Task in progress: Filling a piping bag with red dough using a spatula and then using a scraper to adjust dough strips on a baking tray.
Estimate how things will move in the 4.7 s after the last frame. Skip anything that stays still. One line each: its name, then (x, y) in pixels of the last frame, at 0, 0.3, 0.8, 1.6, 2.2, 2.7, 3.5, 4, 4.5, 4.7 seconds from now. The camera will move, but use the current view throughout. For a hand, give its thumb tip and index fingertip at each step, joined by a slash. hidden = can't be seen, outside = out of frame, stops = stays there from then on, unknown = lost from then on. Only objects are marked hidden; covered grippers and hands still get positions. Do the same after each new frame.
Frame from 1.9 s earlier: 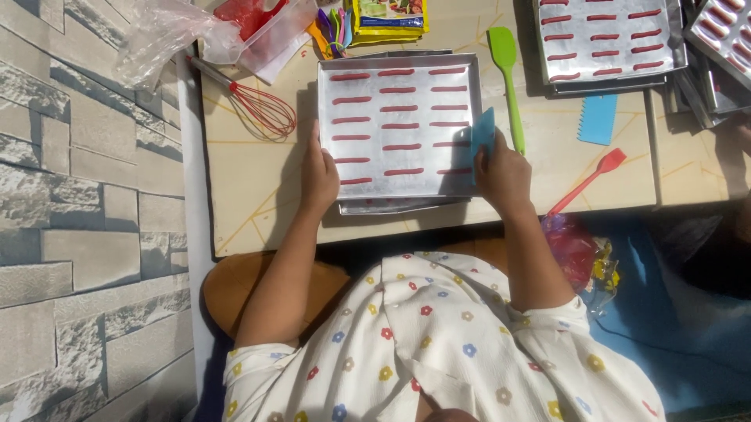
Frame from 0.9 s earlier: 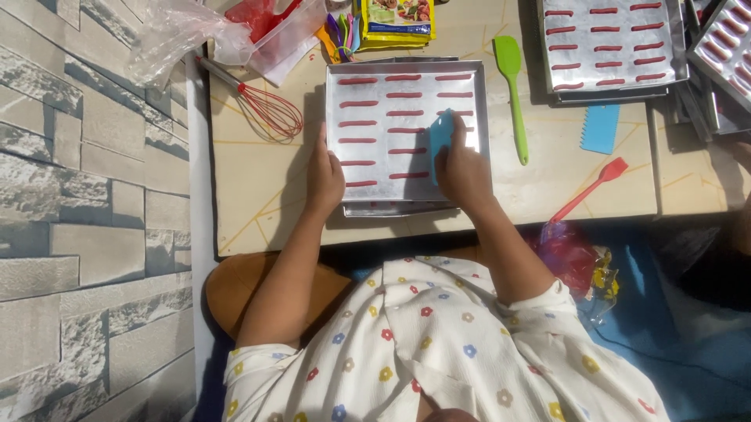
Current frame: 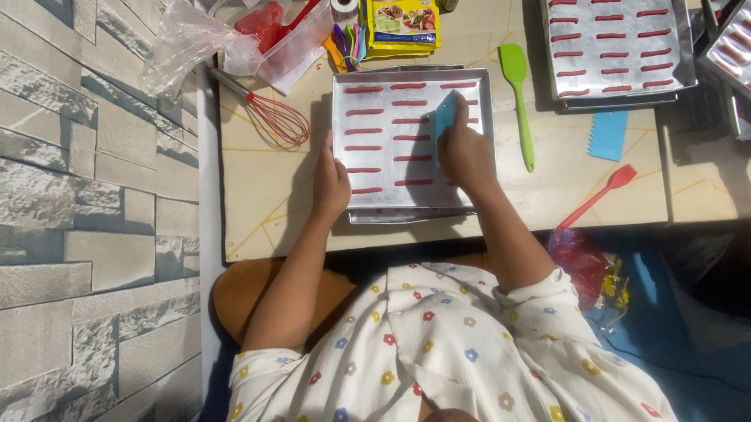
blue smooth-edged plastic scraper: (445, 124) (451, 111) (449, 101) (430, 92) (434, 119) (435, 135) (408, 158) (399, 160) (397, 139) (387, 131)
right hand: (450, 133)/(457, 99) (455, 124)/(465, 92) (451, 115)/(461, 82) (433, 111)/(439, 97) (438, 138)/(441, 122) (437, 153)/(442, 131) (412, 169)/(421, 128) (406, 169)/(403, 130) (405, 151)/(404, 111) (395, 143)/(393, 102)

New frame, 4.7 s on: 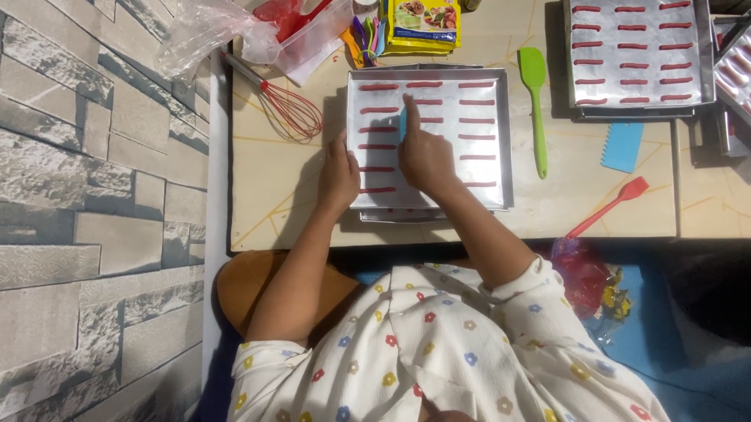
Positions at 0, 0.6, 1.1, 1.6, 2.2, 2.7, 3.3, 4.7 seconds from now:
blue smooth-edged plastic scraper: (402, 129) (411, 100) (412, 90) (409, 103) (405, 119) (405, 145) (397, 160) (358, 141)
right hand: (410, 142)/(411, 100) (414, 112)/(419, 67) (415, 101)/(422, 55) (404, 107)/(407, 59) (411, 134)/(410, 88) (411, 161)/(410, 116) (404, 180)/(404, 135) (365, 163)/(362, 141)

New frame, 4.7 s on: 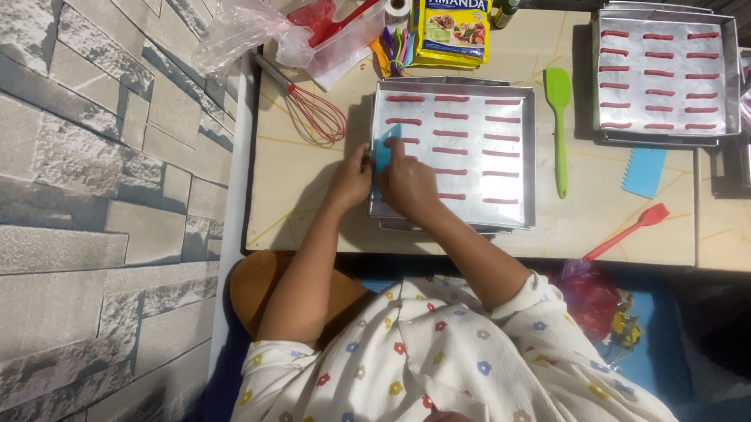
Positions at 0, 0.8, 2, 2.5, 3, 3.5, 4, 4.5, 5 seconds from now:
blue smooth-edged plastic scraper: (384, 149) (381, 128) (466, 104) (595, 170) (600, 159) (604, 155) (612, 153) (609, 153) (604, 152)
left hand: (369, 163)/(370, 146) (372, 164)/(373, 153) (378, 165)/(373, 151) (375, 159)/(378, 164) (368, 152)/(356, 124) (379, 152)/(366, 125) (413, 174)/(413, 154) unknown
right hand: (388, 171)/(388, 149) (389, 145)/(387, 122) (468, 116)/(485, 77) (585, 173)/(606, 157) (620, 156)/(608, 143) (624, 152)/(611, 137) (628, 146)/(621, 135) (626, 147)/(622, 136) (617, 147)/(617, 134)

